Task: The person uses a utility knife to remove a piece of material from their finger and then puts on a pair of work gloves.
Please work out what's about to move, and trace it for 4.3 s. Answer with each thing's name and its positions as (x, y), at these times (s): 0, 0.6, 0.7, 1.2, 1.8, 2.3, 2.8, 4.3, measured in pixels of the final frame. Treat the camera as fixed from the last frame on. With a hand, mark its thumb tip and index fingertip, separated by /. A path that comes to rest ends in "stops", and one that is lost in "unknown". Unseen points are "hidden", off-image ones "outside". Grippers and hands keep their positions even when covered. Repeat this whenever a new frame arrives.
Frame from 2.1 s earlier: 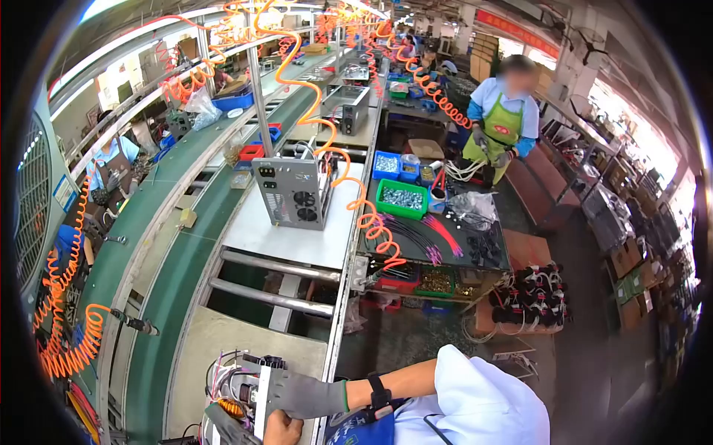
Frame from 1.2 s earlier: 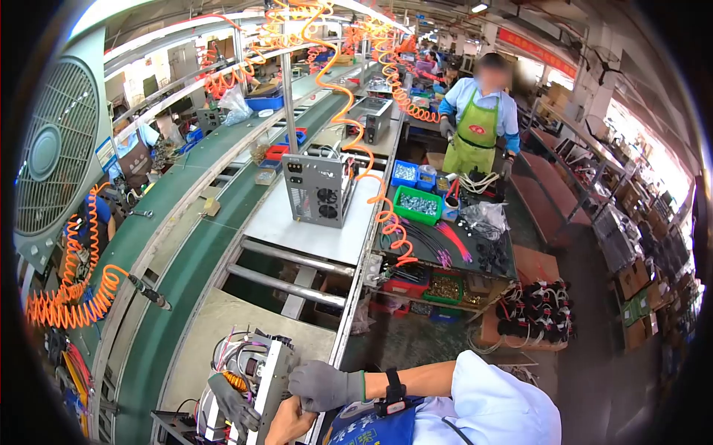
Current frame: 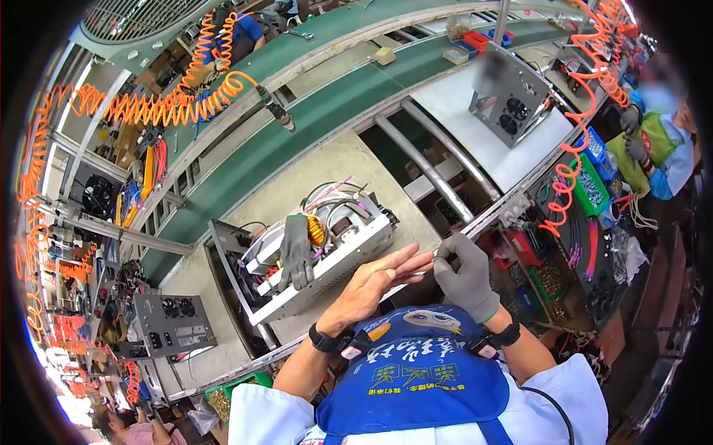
left hand: (394, 270)/(415, 244) (396, 268)/(418, 253) (395, 270)/(420, 256) (389, 271)/(413, 255) (393, 272)/(410, 245) (391, 263)/(414, 249) (406, 286)/(442, 259) (393, 266)/(444, 268)
right hand: (441, 260)/(443, 257) (440, 266)/(442, 264) (438, 267)/(440, 265) (433, 268)/(437, 265) (432, 264)/(435, 259) (432, 265)/(434, 257) (421, 258)/(417, 254) (421, 273)/(420, 268)

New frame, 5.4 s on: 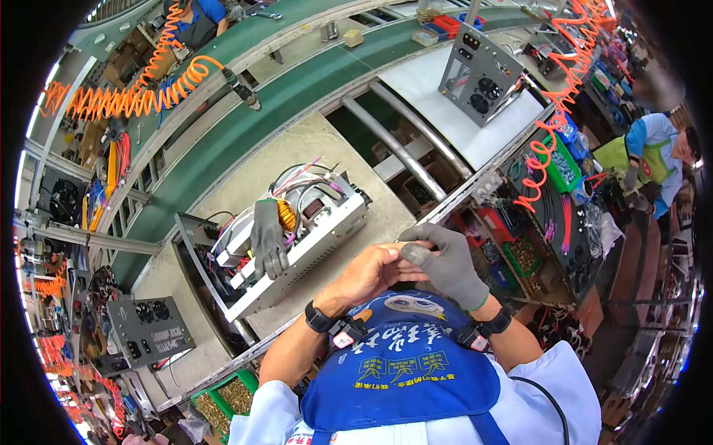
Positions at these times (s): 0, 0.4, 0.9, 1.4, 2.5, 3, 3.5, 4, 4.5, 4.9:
small utility knife blade: hidden hidden (474, 263) (513, 266) hidden hidden (611, 269) (613, 235) (618, 204) hidden
left hand: (399, 248)/(429, 247) (413, 263)/(443, 256) (444, 284)/(466, 286) (483, 286)/(501, 288) (572, 243)/(587, 269) (589, 263)/(596, 285) (592, 274)/(598, 282) (596, 239)/(603, 251) (603, 207)/(609, 217) (615, 197)/(620, 204)
right hand: (405, 250)/(402, 242) (426, 249)/(416, 244) (458, 272)/(449, 267) (501, 275)/(489, 271) (577, 262)/(574, 257) (592, 275)/(588, 271) (605, 271)/(598, 268) (609, 235)/(601, 233) (614, 202)/(608, 203) (625, 194)/(619, 193)

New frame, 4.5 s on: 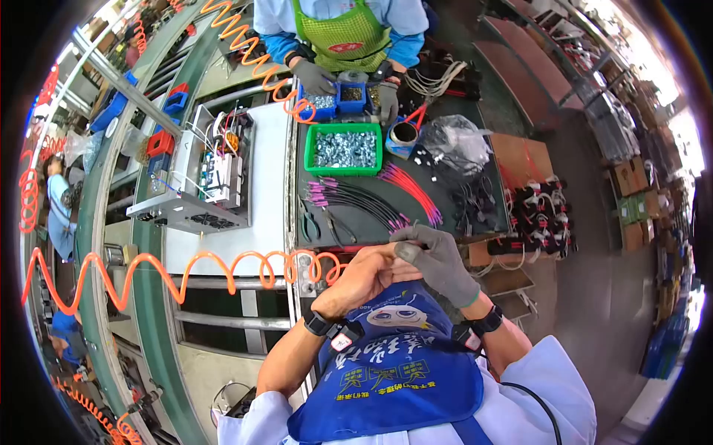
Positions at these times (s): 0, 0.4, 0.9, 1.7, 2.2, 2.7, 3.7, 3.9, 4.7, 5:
left hand: (391, 264)/(419, 247) (413, 177)/(434, 167) (406, 159)/(419, 146) (347, 119)/(388, 113) (344, 116)/(389, 116) (366, 123)/(391, 116) (390, 138)/(401, 129) (389, 154)/(394, 139) (357, 118)/(378, 100) (348, 115)/(361, 97)
right hand: (399, 248)/(396, 242) (424, 158)/(415, 163) (410, 139)/(401, 143) (378, 113)/(374, 121) (376, 121)/(373, 123) (376, 122)/(374, 123) (388, 128)/(384, 128) (389, 127)/(384, 132) (377, 101)/(369, 106) (366, 104)/(355, 104)

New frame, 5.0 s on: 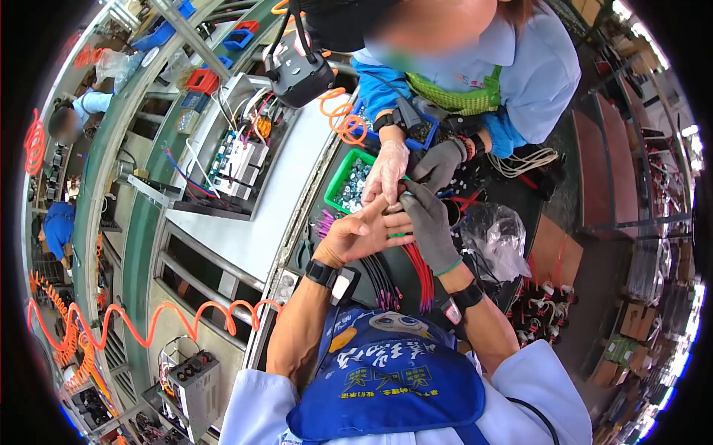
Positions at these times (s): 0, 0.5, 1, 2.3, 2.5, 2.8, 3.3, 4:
left hand: (368, 233)/(407, 190) (386, 238)/(406, 183) (388, 237)/(394, 178) (388, 237)/(397, 180) (389, 236)/(394, 179) (394, 235)/(392, 178) (391, 234)/(388, 177) (388, 233)/(393, 191)
right hand: (409, 199)/(398, 187) (400, 196)/(397, 189) (397, 200)/(398, 192) (388, 205)/(395, 193) (384, 203)/(397, 189) (381, 199)/(397, 186) (382, 197)/(396, 183) (382, 212)/(393, 200)

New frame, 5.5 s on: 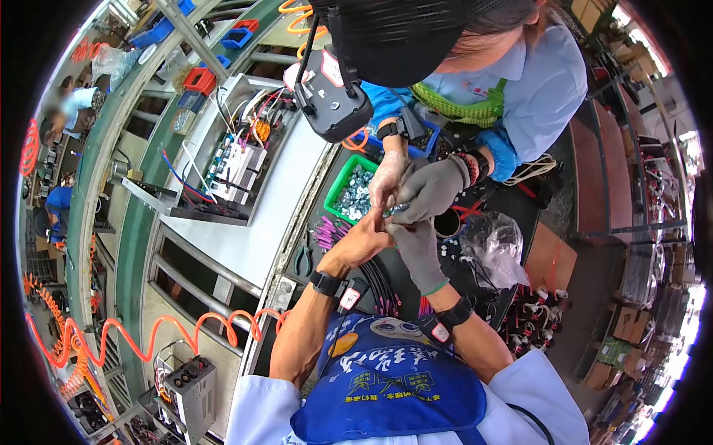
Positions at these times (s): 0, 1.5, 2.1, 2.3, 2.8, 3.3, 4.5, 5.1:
left hand: (395, 244)/(401, 196) (383, 232)/(385, 174) (381, 224)/(387, 176) (382, 223)/(388, 177) (384, 223)/(389, 177) (382, 222)/(390, 178) (383, 220)/(391, 181) (385, 224)/(385, 176)
right hand: (390, 227)/(397, 211) (393, 228)/(401, 211) (394, 226)/(407, 208) (394, 227)/(406, 208) (394, 228)/(407, 208) stops

